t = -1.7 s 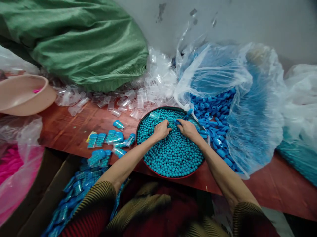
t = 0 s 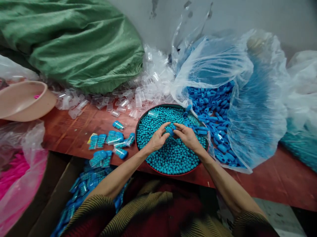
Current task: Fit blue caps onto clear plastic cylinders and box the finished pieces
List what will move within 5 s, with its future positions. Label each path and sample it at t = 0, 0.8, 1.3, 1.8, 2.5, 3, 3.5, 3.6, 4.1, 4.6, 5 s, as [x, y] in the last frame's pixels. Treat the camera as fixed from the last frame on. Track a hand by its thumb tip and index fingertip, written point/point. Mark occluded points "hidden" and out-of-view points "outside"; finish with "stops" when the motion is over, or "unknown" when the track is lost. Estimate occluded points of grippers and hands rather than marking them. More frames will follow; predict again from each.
clear plastic cylinder with teal beads: [169, 129] [159, 134] [124, 137] stops
blue plastic cap: [173, 128] [160, 132] [128, 133] stops
clear plastic cylinder with teal beads: hidden hidden hidden [171, 121] [171, 120] [168, 126] [167, 131] [166, 129] [166, 129] [167, 134] [165, 131]
blue plastic cap: hidden hidden hidden [181, 118] [180, 118] [172, 125] [171, 131] stops
left hand: [170, 134]/[171, 124] [162, 135]/[163, 132] [151, 126]/[152, 122] [174, 123]/[171, 119] [172, 121]/[171, 120] [171, 129]/[171, 124] [171, 133]/[171, 127] [170, 132]/[169, 127] [170, 134]/[169, 123] [172, 133]/[170, 130] [169, 132]/[168, 127]
right hand: [174, 130]/[171, 123] [155, 146]/[160, 130] [184, 116]/[187, 115] [180, 120]/[180, 120] [181, 120]/[178, 115] [174, 126]/[170, 122] [173, 132]/[168, 130] [173, 134]/[168, 130] [168, 133]/[168, 125] [161, 144]/[167, 128] [160, 145]/[167, 121]

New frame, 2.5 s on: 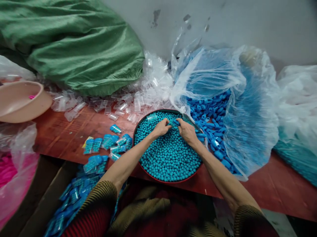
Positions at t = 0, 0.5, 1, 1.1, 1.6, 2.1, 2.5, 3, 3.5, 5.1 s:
clear plastic cylinder with teal beads: [169, 125] [166, 131] [165, 136] [164, 135] [164, 134] [165, 139] [163, 137] [124, 137] hidden hidden
blue plastic cap: [178, 123] [170, 130] [169, 136] [168, 135] [168, 135] [167, 138] [167, 137] [128, 135] hidden hidden
left hand: [171, 126]/[169, 125] [169, 134]/[169, 130] [169, 138]/[169, 132] [169, 137]/[168, 132] [168, 140]/[167, 129] [170, 139]/[169, 136] [167, 137]/[166, 132] [128, 138]/[127, 131] [135, 137]/[137, 132] unknown
right hand: [179, 126]/[176, 120] [172, 132]/[168, 127] [171, 138]/[166, 136] [171, 140]/[166, 135] [166, 139]/[166, 130] [159, 149]/[165, 134] [158, 151]/[166, 126] [172, 143]/[170, 133] [184, 136]/[184, 131] [164, 95]/[167, 92]

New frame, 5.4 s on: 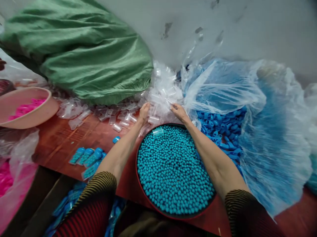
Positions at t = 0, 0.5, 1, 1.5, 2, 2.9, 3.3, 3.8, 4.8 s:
bunch of empty clear plastic cylinders: [160, 109] [169, 125] [172, 141] [169, 143] stops
left hand: [151, 102]/[153, 103] [172, 127]/[170, 118] [164, 141]/[164, 136] [163, 166]/[166, 161] [173, 174]/[171, 163] [167, 189]/[170, 181] [162, 185]/[164, 177] [166, 188]/[168, 176] [169, 188]/[173, 173]
right hand: [168, 106]/[168, 104] [171, 125]/[169, 119] [185, 134]/[180, 128] [182, 155]/[179, 148] [173, 177]/[169, 174] [177, 163]/[172, 157] [170, 171]/[166, 163] [168, 170]/[163, 167] [174, 171]/[168, 169]

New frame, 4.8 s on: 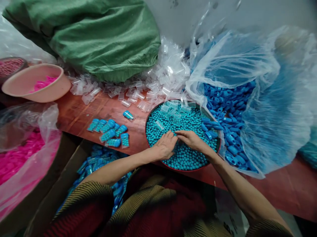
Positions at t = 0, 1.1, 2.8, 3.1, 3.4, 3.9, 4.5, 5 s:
left hand: [173, 152]/[177, 140] [175, 154]/[179, 139] [177, 148]/[179, 131] [176, 151]/[172, 125] [175, 150]/[171, 125] [176, 147]/[170, 125] [184, 139]/[181, 125] [187, 144]/[175, 117]
right hand: [178, 137]/[173, 137] [178, 138]/[174, 139] [177, 126]/[172, 122] [190, 113]/[186, 114] [187, 110]/[185, 113] unknown

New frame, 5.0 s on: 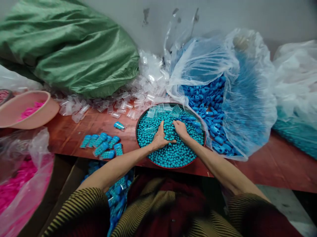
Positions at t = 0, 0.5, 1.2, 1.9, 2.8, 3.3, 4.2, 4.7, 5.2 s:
blue plastic cap: hidden hidden hidden [188, 134] [177, 133] [172, 137] [171, 136] [168, 133] [163, 138]
right hand: [173, 120]/[172, 125] [163, 130]/[158, 128] [185, 131]/[180, 128] [186, 137]/[188, 134] [176, 133]/[185, 138] [172, 136]/[178, 143] [173, 134]/[173, 134] [163, 147]/[166, 129] [158, 149]/[162, 136]

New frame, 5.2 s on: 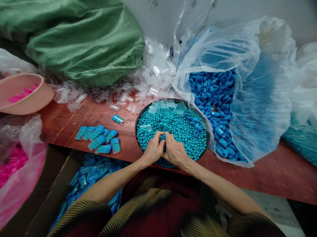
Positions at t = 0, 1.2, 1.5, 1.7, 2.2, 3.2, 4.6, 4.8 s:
clear plastic cylinder with teal beads: [162, 139] [118, 142] [118, 142] [118, 142] [118, 142] [118, 142] hidden hidden
blue plastic cap: [163, 136] [120, 136] [120, 136] [120, 136] [120, 136] [120, 136] hidden hidden
clear plastic cylinder with teal beads: hidden [167, 131] [168, 131] [168, 132] [166, 131] [166, 134] [129, 134] [121, 135]
blue plastic cap: hidden [181, 129] [177, 132] [179, 131] [172, 131] [169, 133] [132, 132] [119, 131]
left hand: [163, 140]/[165, 135] [170, 133]/[166, 128] [171, 134]/[168, 130] [170, 134]/[167, 132] [165, 132]/[165, 130] [168, 135]/[169, 129] [134, 135]/[134, 127] [141, 132]/[140, 127]
right hand: [158, 148]/[162, 134] [181, 133]/[179, 127] [178, 135]/[176, 131] [183, 135]/[180, 133] [175, 134]/[171, 128] [172, 136]/[169, 137] [168, 144]/[167, 138] [185, 127]/[185, 126]

